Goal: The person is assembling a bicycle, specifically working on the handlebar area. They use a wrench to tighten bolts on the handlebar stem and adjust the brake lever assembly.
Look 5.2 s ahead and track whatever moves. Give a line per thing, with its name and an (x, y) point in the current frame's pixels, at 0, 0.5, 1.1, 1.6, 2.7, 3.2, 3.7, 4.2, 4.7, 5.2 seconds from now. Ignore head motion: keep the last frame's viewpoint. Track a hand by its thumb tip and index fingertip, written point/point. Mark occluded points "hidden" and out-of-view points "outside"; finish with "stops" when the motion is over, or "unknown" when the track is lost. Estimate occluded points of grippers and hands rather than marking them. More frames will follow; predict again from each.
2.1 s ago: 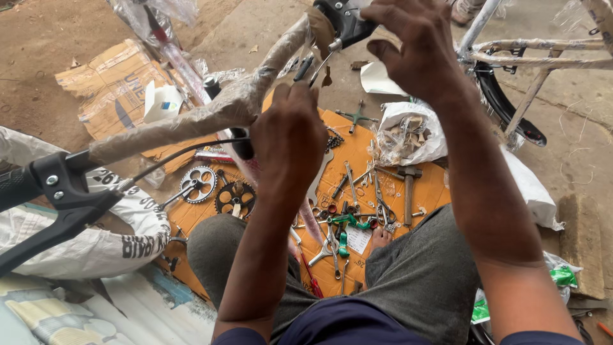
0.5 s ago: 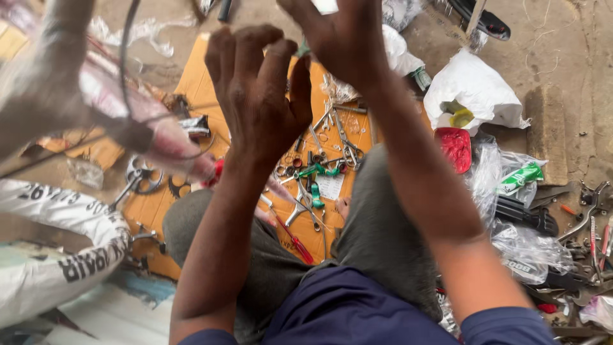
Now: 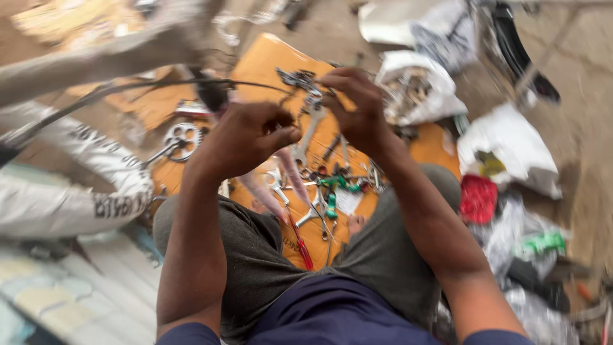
pink plastic-wrapped bicycle frame with fork and handlebar: (213, 101) (179, 101) (201, 122) stops
red and white plastic tub: (478, 198) (478, 198) (478, 198) (465, 198) (542, 321) outside outside stops
black plastic mudguard: (536, 283) (536, 283) (536, 283) (536, 283) (536, 283) (536, 283) (533, 298) (595, 309) (364, 156) (401, 235)
left hand: (295, 134)/(293, 128) (138, 100)/(140, 97) (407, 90)/(398, 88) (472, 217)/(462, 211) (446, 250)/(448, 243) (452, 251)/(451, 245) (468, 220)/(466, 217) (480, 202)/(480, 199) (325, 167)/(325, 167) (265, 182)/(265, 181)
right hand: (322, 95)/(320, 81) (113, 12)/outside (412, 118)/(420, 101) (456, 217)/(449, 218) (507, 342)/outside outside (494, 280)/(490, 282) (542, 279)/(540, 286) (400, 206)/(403, 205) (386, 185)/(388, 182)

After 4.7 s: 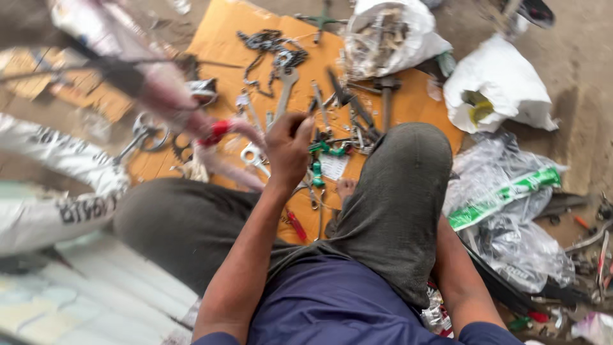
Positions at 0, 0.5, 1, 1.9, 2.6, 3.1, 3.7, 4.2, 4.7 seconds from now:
pink plastic-wrapped bicycle frame with fork and handlebar: (158, 86) (158, 86) (153, 67) (179, 49) outside outside (383, 8) (480, 67) (429, 32)
black plastic mudguard: (352, 105) (397, 183) (342, 171) stops
white paper label: hidden hidden hidden hidden (195, 39) (234, 30) (291, 47) (321, 56) (351, 26)
left hand: (307, 121)/(308, 121) (246, 148)/(247, 146) (139, 81)/(151, 87) (174, 69)/(193, 63) (127, 31)/(155, 1) (153, 6)/(160, 0) (332, 25)/outside (403, 82)/(403, 40) (297, 55)/(291, 27)
right hand: (398, 153)/(400, 152) (379, 133)/(382, 129) outside outside (489, 45)/(476, 29) unknown

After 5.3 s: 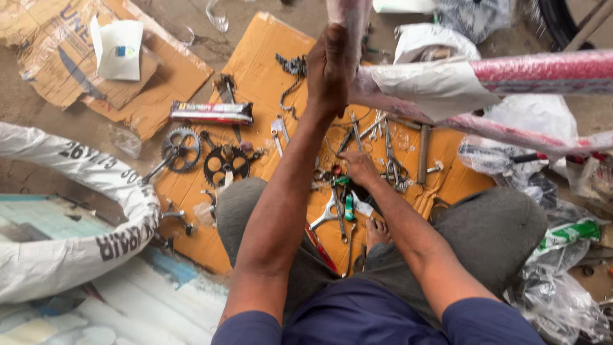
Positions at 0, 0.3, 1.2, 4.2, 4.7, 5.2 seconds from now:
pink plastic-wrapped bicycle frame with fork and handlebar: (469, 96) (471, 98) (476, 78) (478, 83) (473, 82) (469, 81)
white paper label: (436, 88) (437, 89) (413, 75) (454, 67) (460, 64) (470, 58)
left hand: (336, 31)/(347, 29) (329, 6)/(345, 18) (296, 126)/(299, 130) (387, 2)/(382, 9) outside outside
right hand: (347, 158)/(338, 158) (331, 163)/(326, 156) (323, 163)/(321, 169) (269, 168)/(264, 172) (313, 119)/(308, 122) (319, 117)/(313, 120)

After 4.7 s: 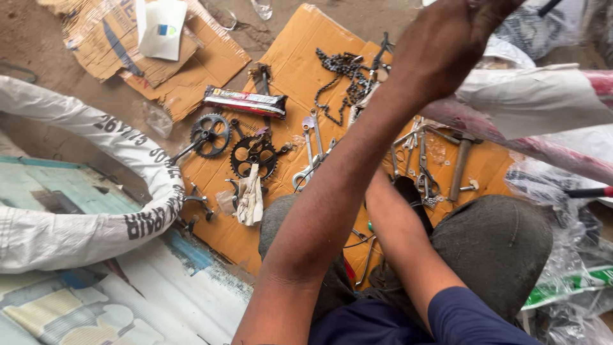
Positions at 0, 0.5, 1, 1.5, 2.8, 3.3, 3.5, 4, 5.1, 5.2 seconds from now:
pink plastic-wrapped bicycle frame with fork and handlebar: (541, 120) (536, 116) (532, 118) (545, 132) (543, 164) (545, 160) (551, 143) (560, 140) stops
white paper label: (532, 99) (545, 94) (539, 95) (501, 117) (416, 138) (435, 131) (447, 111) (456, 106) stops
black brake cable: hidden hidden hidden (356, 255) (354, 231) (285, 179) (274, 165) (276, 160) (280, 166) (280, 164)
left hand: outside outside outside (399, 66)/(411, 54) (343, 115)/(337, 115) (351, 109)/(349, 117) (320, 111)/(317, 118) (320, 130)/(320, 125) (346, 115)/(346, 115) (347, 121)/(346, 120)
right hand: (350, 126)/(343, 128) (355, 124)/(349, 126) (342, 124)/(336, 127) (422, 133)/(426, 133) (480, 141)/(477, 109) (472, 137)/(490, 116) (487, 127)/(494, 107) (491, 129)/(497, 95) (489, 131)/(493, 100) (490, 126)/(495, 97)

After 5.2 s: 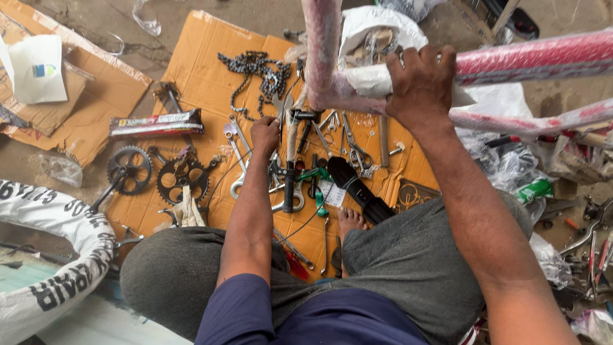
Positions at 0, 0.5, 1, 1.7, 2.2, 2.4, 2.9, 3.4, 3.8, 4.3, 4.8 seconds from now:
pink plastic-wrapped bicycle frame with fork and handlebar: (460, 86) (462, 81) (466, 88) (469, 89) (458, 79) (460, 85) (462, 83) (461, 88) (456, 83) (446, 78) (446, 78)
black plastic mudguard: (360, 191) (360, 191) (360, 191) (360, 191) (360, 191) (360, 191) (360, 191) (360, 191) (360, 191) (360, 191) (355, 176)
white paper label: (369, 80) (372, 79) (371, 88) (374, 90) (365, 77) (373, 79) (360, 87) (362, 93) (368, 87) (396, 74) (396, 74)
black brake cable: (222, 180) (228, 168) (236, 178) (247, 165) (254, 123) (253, 135) (235, 159) (240, 172) (247, 153) (231, 165) (261, 195)
left hand: (278, 119)/(277, 118) (264, 129)/(263, 129) (286, 103)/(285, 103) (298, 95)/(288, 96) (210, 97)/(214, 101) (212, 125)/(210, 128) (275, 106)/(275, 98) (292, 77)/(289, 80) (295, 91)/(293, 89) (309, 158)/(305, 159) (329, 155)/(328, 146)
right hand: (400, 87)/(395, 60) (395, 82)/(398, 57) (391, 88)/(396, 62) (401, 87)/(397, 62) (373, 88)/(392, 57) (397, 86)/(395, 57) (383, 86)/(383, 59) (404, 83)/(390, 64) (387, 87)/(379, 71) (314, 194)/(324, 193) (312, 196)/(325, 191)

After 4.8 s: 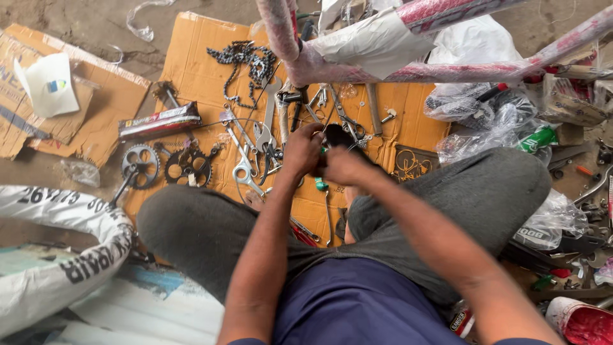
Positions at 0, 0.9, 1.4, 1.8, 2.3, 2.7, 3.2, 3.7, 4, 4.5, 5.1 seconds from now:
black plastic mudguard: (352, 151) (386, 125) stops
white paper label: (374, 43) (374, 43) (372, 31) (370, 39) (316, 126) (249, 104) (211, 93) stops
black brake cable: (263, 177) (248, 153) (256, 160) (251, 163) (258, 162) (242, 163) (271, 155) (282, 144) (282, 139) (280, 143) (280, 151)
left hand: (322, 132)/(321, 124) (329, 121)/(328, 115) (329, 116)/(332, 111) (324, 116)/(327, 110) (311, 130)/(311, 130) (324, 138)/(320, 123) (327, 101)/(328, 98) (339, 84)/(339, 84) stops
right hand: (313, 174)/(325, 169) (353, 118)/(354, 119) (397, 48)/(409, 46) (393, 53)/(401, 60) (331, 160)/(331, 160) (276, 141)/(286, 132) (389, 68)/(386, 64) (381, 63)/(375, 59) (376, 71)/(377, 58) (375, 73)/(374, 69) (369, 74)/(367, 71)

